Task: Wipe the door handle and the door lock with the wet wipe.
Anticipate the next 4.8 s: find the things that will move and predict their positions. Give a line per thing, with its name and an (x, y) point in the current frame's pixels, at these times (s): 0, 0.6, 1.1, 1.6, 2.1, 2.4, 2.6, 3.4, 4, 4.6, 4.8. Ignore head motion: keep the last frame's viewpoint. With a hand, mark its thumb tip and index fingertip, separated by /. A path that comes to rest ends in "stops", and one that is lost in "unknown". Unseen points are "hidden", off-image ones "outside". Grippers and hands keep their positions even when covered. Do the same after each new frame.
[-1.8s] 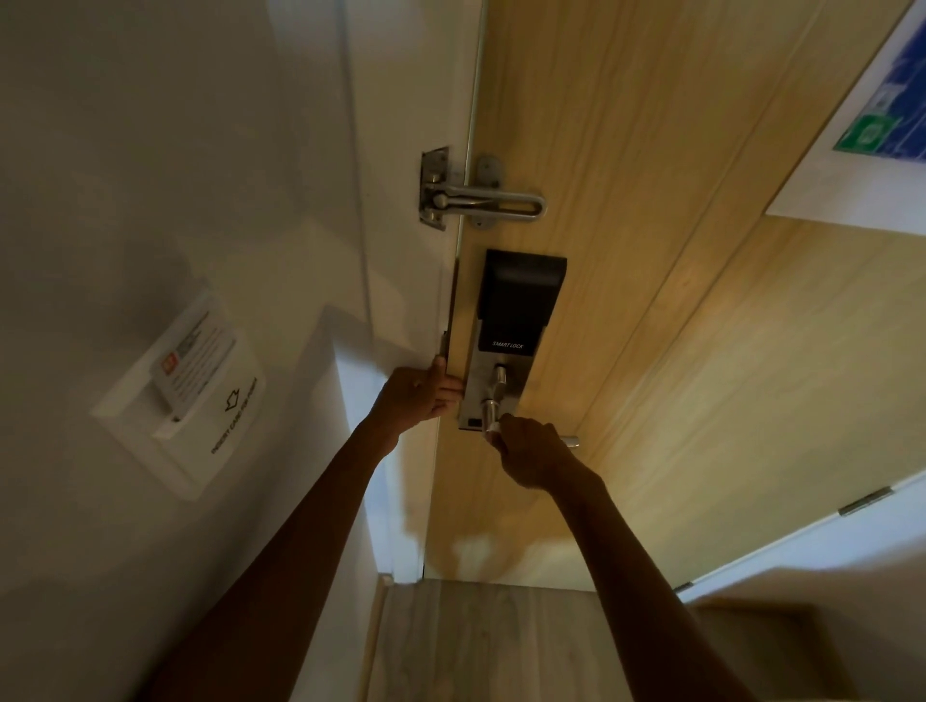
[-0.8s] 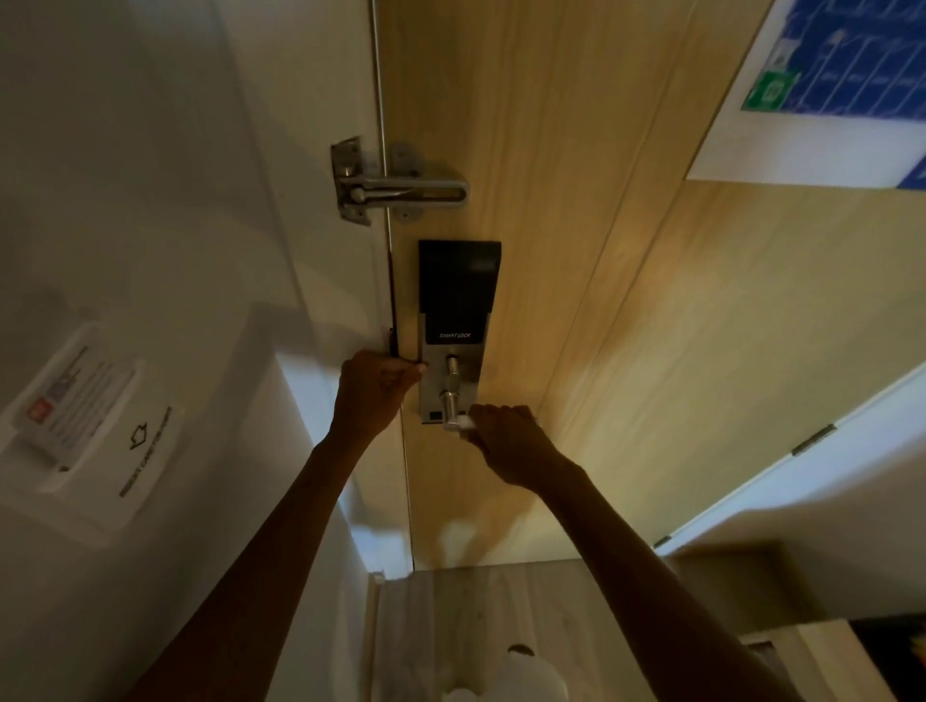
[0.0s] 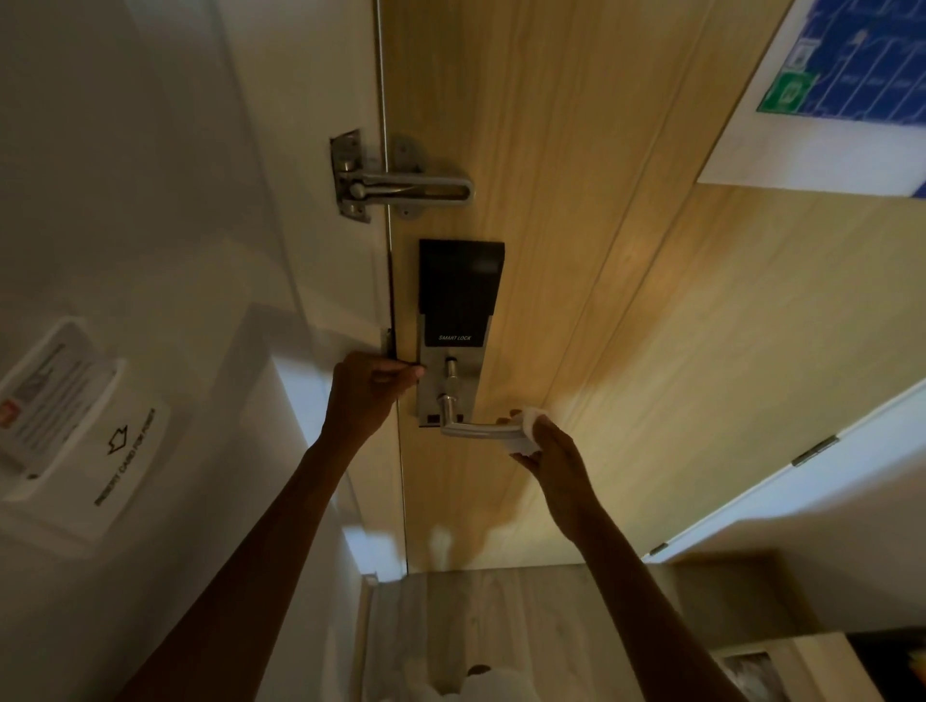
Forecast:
white wet wipe: (524, 431) (526, 449) (475, 431) (467, 431) (458, 431) (460, 428) (469, 429) (501, 431) (515, 429) (556, 434) (536, 435)
right hand: (535, 424)/(515, 417) (540, 432)/(524, 442) (492, 432)/(481, 428) (444, 438)/(465, 414) (439, 454)/(457, 417) (438, 452)/(461, 418) (442, 428)/(464, 422) (497, 423)/(511, 422) (512, 425)/(524, 422) (558, 407)/(539, 424) (537, 415)/(517, 414)

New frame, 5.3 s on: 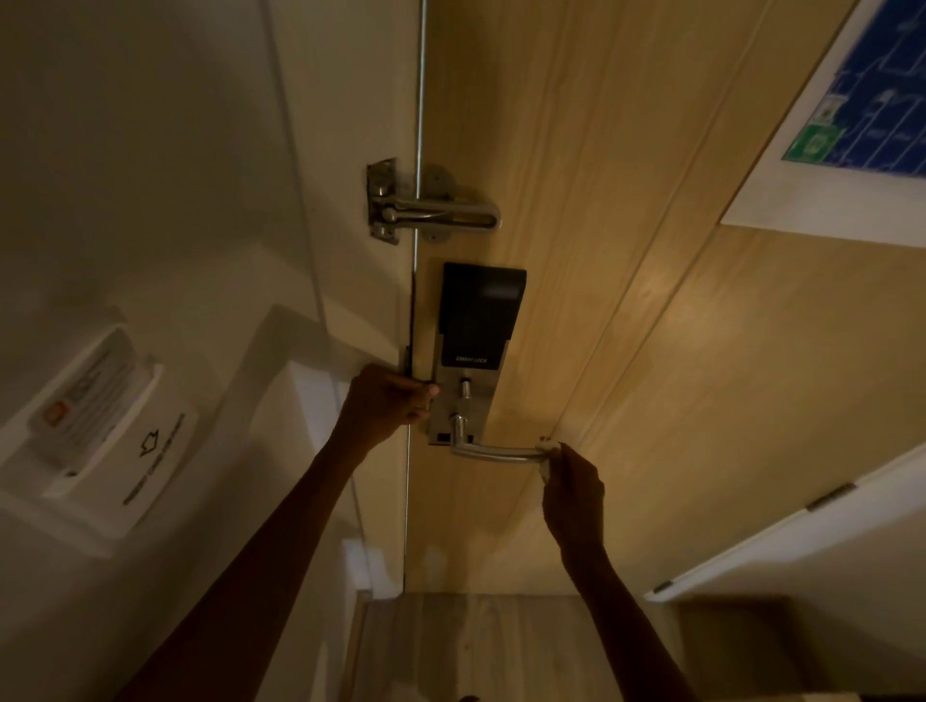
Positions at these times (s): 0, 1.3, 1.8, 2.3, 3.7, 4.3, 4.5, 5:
white wet wipe: (548, 462) (462, 436) (468, 445) (515, 446) (454, 459) (560, 454) (553, 465) (477, 445)
right hand: (553, 454)/(540, 451) (455, 450)/(458, 434) (462, 430)/(459, 429) (521, 448)/(514, 440) (468, 473)/(457, 457) (562, 458)/(566, 442) (561, 464)/(555, 451) (487, 437)/(483, 429)

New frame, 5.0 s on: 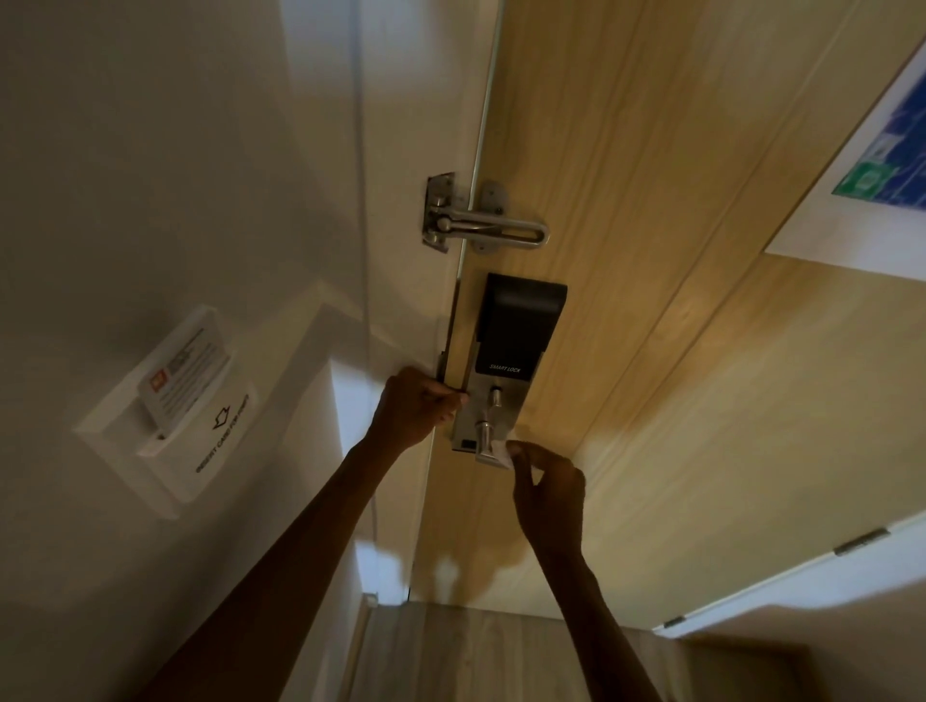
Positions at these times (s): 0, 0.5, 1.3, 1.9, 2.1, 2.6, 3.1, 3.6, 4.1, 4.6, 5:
white wet wipe: (503, 453) (511, 462) (566, 423) (542, 464) (484, 435) (460, 446) (487, 441) (517, 462) (555, 470) (523, 460) (508, 465)
right hand: (514, 446)/(510, 438) (500, 457)/(498, 451) (578, 411)/(568, 407) (524, 449)/(521, 450) (492, 442)/(489, 428) (471, 480)/(468, 457) (495, 452)/(498, 438) (506, 446)/(499, 452) (572, 471)/(550, 463) (530, 472)/(517, 456) (515, 478)/(503, 457)

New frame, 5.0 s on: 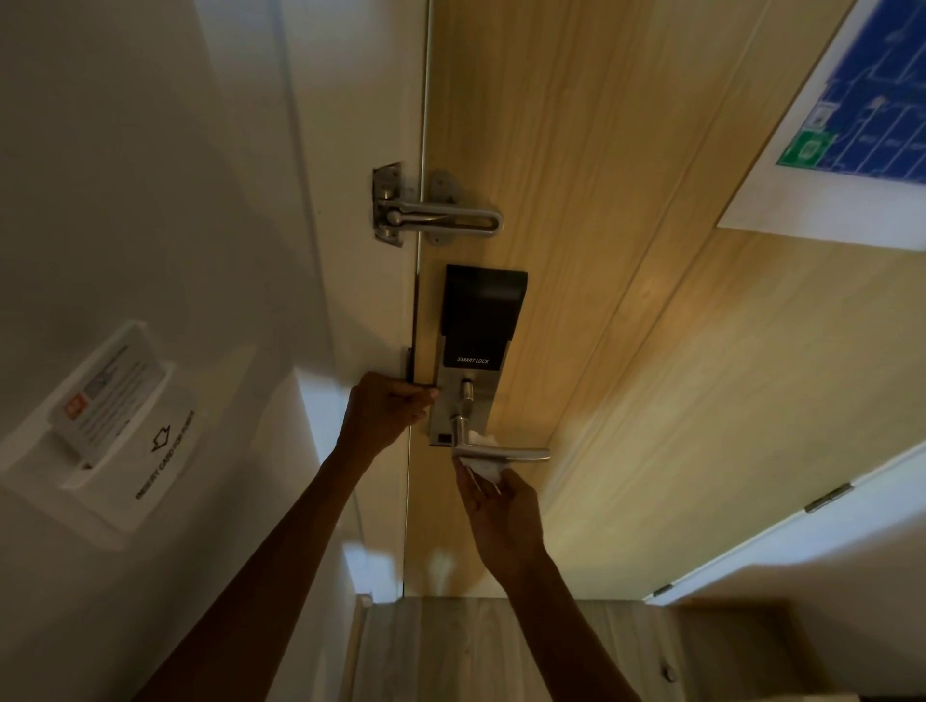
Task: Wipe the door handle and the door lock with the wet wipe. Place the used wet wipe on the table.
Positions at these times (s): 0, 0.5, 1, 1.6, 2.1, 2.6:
white wet wipe: (485, 456) (552, 451) (673, 509) outside outside outside
left hand: (435, 392)/(431, 393) (435, 392)/(433, 403) (500, 519)/(497, 535) outside outside outside
right hand: (492, 469)/(480, 449) (576, 448)/(569, 432) (706, 508)/(684, 503) outside outside outside

